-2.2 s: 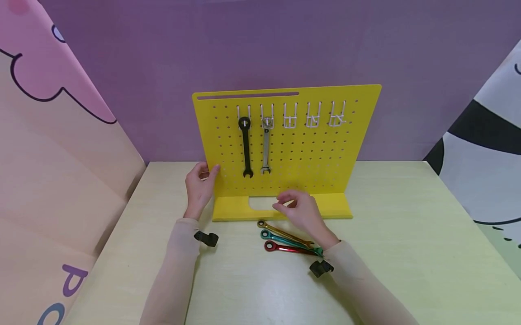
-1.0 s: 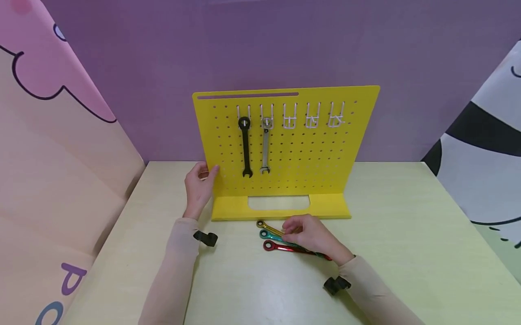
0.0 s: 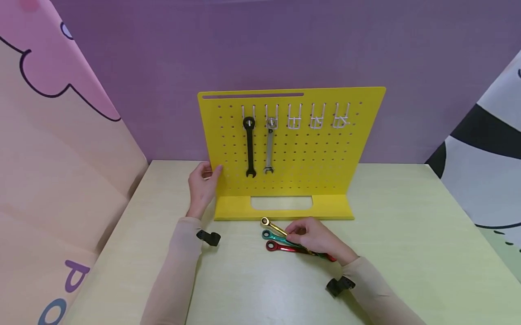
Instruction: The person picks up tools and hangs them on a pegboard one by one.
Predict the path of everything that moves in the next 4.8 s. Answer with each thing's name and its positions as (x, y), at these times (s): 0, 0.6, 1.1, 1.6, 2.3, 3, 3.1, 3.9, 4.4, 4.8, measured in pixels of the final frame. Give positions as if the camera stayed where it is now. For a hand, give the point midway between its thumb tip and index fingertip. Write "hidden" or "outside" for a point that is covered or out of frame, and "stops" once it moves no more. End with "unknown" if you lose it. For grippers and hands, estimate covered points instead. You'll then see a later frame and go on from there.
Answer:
gold wrench: (289, 236) (292, 219) (294, 202) (294, 190) (297, 173) (300, 162) (301, 162) (303, 149) stops
right hand: (294, 234) (299, 219) (301, 201) (301, 191) (304, 175) (306, 164) (307, 163) (310, 152) stops

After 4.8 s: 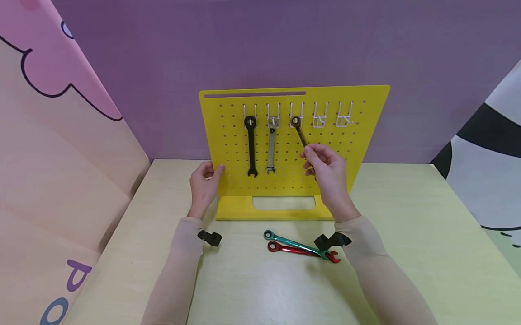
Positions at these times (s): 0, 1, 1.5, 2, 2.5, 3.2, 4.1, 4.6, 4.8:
gold wrench: (305, 146) (301, 147) (294, 145) stops
right hand: (313, 149) (307, 148) (301, 153) (300, 158) (299, 163) (299, 167) (299, 197) (300, 217) (302, 225)

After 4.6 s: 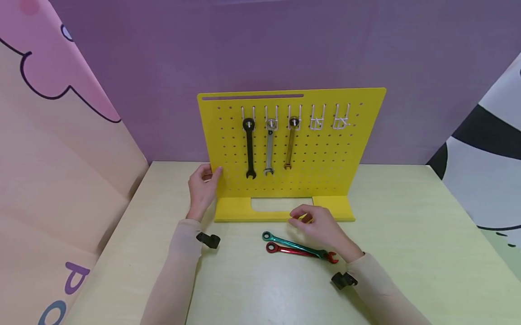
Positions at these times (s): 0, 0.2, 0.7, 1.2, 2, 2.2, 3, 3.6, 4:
teal green wrench: (296, 246) (296, 246) (295, 245) (295, 245) (295, 245) (296, 246) (298, 250) (297, 245) (299, 235)
right hand: (298, 218) (299, 226) (301, 239) (302, 241) (302, 242) (302, 244) (304, 248) (303, 244) (305, 233)

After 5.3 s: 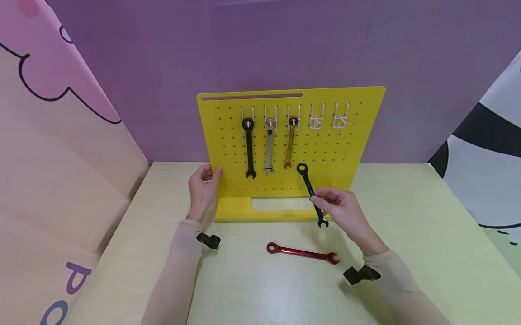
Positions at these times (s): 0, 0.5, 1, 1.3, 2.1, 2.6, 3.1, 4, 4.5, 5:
teal green wrench: (313, 196) (318, 184) (323, 171) (324, 167) (322, 161) (321, 160) (320, 158) (319, 156) (315, 153) (312, 148)
right hand: (320, 196) (324, 185) (328, 172) (329, 167) (328, 161) (327, 161) (327, 159) (325, 156) (322, 153) (318, 150)

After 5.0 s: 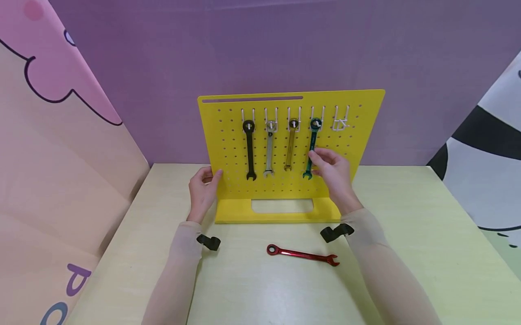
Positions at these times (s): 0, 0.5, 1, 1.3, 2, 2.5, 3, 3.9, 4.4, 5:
right hand: (318, 152) (319, 155) (318, 161) (317, 166) (318, 174) (318, 187) (314, 208) (307, 246) (305, 252) (305, 255)

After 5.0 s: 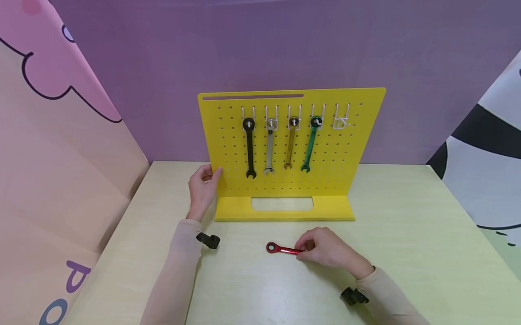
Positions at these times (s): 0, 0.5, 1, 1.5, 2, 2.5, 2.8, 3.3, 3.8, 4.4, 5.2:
red wrench: (302, 253) (302, 253) (302, 253) (301, 253) (302, 255) (302, 251) (303, 246) (303, 231) (306, 226) (304, 227) (318, 201)
right hand: (304, 253) (305, 254) (303, 252) (303, 254) (304, 254) (304, 251) (304, 244) (307, 229) (309, 223) (306, 216) (321, 193)

